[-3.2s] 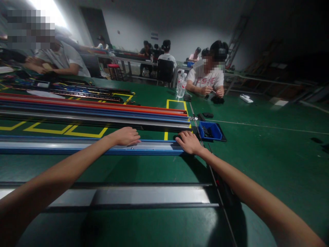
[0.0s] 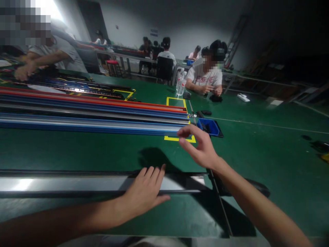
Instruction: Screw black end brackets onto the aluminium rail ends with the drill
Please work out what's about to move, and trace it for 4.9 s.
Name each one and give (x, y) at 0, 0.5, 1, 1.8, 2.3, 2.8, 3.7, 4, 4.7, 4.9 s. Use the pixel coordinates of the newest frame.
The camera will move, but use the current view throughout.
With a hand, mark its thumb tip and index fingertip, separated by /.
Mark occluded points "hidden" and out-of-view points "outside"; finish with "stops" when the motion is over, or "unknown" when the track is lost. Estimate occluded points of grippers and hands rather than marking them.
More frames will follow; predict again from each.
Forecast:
black and silver aluminium rail: (103, 183) (99, 172) (75, 169) (108, 167) (104, 167) (95, 167) (106, 167) stops
black end bracket: hidden hidden hidden hidden (213, 126) (184, 169) (182, 160) (182, 161) (182, 161) (171, 167)
left hand: (170, 200)/(167, 171) (155, 178)/(151, 160) (122, 174)/(123, 160) (166, 180)/(162, 165) (168, 178)/(163, 164) (167, 178)/(162, 163) (167, 178)/(163, 164) (166, 179)/(162, 166) (163, 178)/(161, 166) (161, 177)/(160, 166)

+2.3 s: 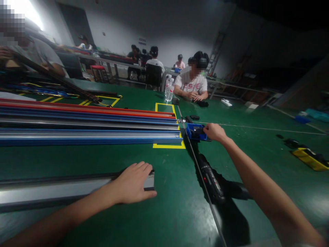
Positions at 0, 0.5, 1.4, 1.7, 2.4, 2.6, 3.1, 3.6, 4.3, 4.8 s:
black and silver aluminium rail: (77, 189) (65, 192) (80, 189) (82, 190) (81, 188) (80, 188) (78, 188) (74, 189) (75, 187) (80, 183)
black end bracket: (201, 132) (174, 180) (172, 170) (172, 171) (172, 172) (160, 179) (154, 180) (150, 182) (150, 182) (150, 177)
left hand: (156, 193)/(151, 176) (156, 192)/(151, 176) (156, 193)/(151, 177) (155, 194)/(150, 179) (151, 193)/(149, 179) (149, 193)/(148, 179) (149, 193)/(146, 178) (151, 199)/(154, 168) (152, 192)/(157, 171) (152, 186)/(157, 169)
right hand: (202, 130)/(205, 132) (180, 179)/(185, 187) (170, 175)/(177, 181) (171, 178)/(178, 183) (170, 174)/(174, 183) (162, 177)/(168, 187) (160, 182)/(162, 189) (159, 189)/(157, 182) (166, 173)/(169, 166) (168, 170)/(166, 172)

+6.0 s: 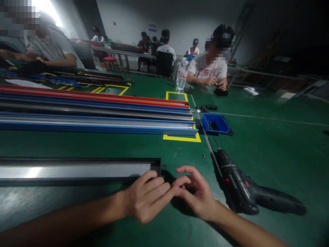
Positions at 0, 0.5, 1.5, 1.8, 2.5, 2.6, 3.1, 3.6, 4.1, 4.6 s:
black and silver aluminium rail: (82, 171) (82, 171) (84, 163) (84, 161) (91, 157) (92, 155) (90, 152) (99, 151) (97, 153) (100, 154)
black end bracket: (159, 168) (159, 168) (165, 157) (165, 157) (164, 158) (164, 155) (165, 157) (168, 161) hidden hidden
black cordless drill: (239, 187) (239, 187) (239, 187) (239, 187) (239, 187) (239, 187) (239, 187) (241, 188) (236, 187) (221, 193)
left hand: (167, 196)/(176, 191) (155, 198)/(159, 193) (144, 146)/(144, 150) (147, 153)/(146, 157) (148, 153)/(146, 156) (149, 150)/(147, 154) (158, 143)/(161, 138) (176, 148)/(177, 151) (173, 158)/(172, 160) (172, 159)/(171, 160)
right hand: (175, 190)/(177, 172) (163, 188)/(170, 154) (153, 173)/(161, 156) (154, 172)/(163, 156) (153, 174)/(161, 155) (152, 173)/(160, 153) (188, 177)/(183, 152) (257, 198)/(238, 177) (252, 193)/(239, 182) (237, 197)/(222, 181)

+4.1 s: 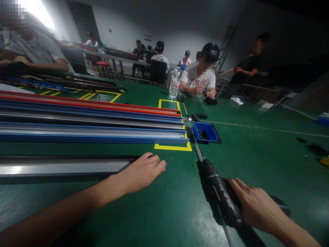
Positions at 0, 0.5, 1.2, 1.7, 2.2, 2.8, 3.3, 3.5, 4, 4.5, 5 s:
black and silver aluminium rail: (80, 167) (85, 168) (44, 169) stops
black cordless drill: (224, 196) (210, 202) (220, 177) (200, 167) (200, 168) stops
left hand: (163, 170)/(162, 171) (162, 170)/(161, 171) (151, 145)/(154, 148) (142, 140)/(144, 144) (145, 139)/(143, 146) (147, 141)/(145, 147) (148, 142)/(146, 146) (149, 141)/(146, 146) (149, 141)/(147, 146) (150, 141)/(146, 146) (151, 144)/(148, 149)
right hand: (238, 202)/(227, 191) (225, 207)/(211, 190) (221, 199)/(199, 185) (202, 183)/(191, 179) (205, 188)/(195, 185) stops

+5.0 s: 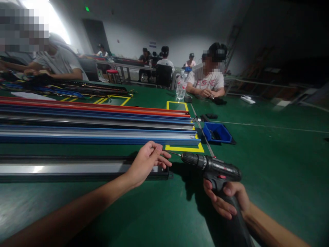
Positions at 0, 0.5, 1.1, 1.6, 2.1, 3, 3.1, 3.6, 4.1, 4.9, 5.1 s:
black and silver aluminium rail: (85, 168) (85, 168) (75, 169) (67, 168) (67, 165) (61, 165) (61, 165) (55, 165) (58, 164) stops
black end bracket: (166, 172) (166, 172) (167, 174) (158, 170) (153, 166) (151, 166) (151, 165) (147, 165) (147, 167) stops
black cordless drill: (218, 172) (222, 173) (228, 165) (215, 160) (221, 165) (218, 169) (218, 168) (215, 171) (212, 173) stops
left hand: (164, 145)/(161, 150) (165, 145)/(161, 140) (171, 182)/(171, 167) (158, 180)/(161, 165) (155, 175)/(160, 156) (151, 173)/(155, 160) (151, 174)/(154, 161) (146, 176)/(152, 159) (146, 178)/(151, 162) (150, 162)/(149, 163) (151, 163)/(150, 163)
right hand: (225, 192)/(211, 188) (229, 193)/(215, 189) (231, 183)/(217, 175) (223, 180)/(210, 173) (227, 182)/(215, 178) (227, 186)/(211, 185) (227, 187)/(211, 186) (225, 191)/(208, 190) (222, 193)/(206, 191) stops

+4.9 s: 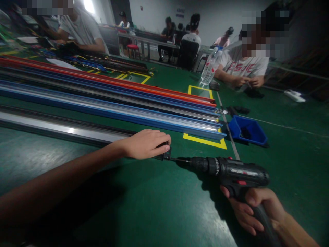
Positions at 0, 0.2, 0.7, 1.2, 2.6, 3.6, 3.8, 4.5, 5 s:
right hand: (248, 200)/(228, 194) (247, 201)/(228, 194) (247, 201)/(226, 194) (248, 204)/(226, 196) (237, 196)/(227, 200) (237, 195)/(225, 200) (236, 193)/(225, 201) (236, 193)/(227, 202) (236, 193)/(228, 202)

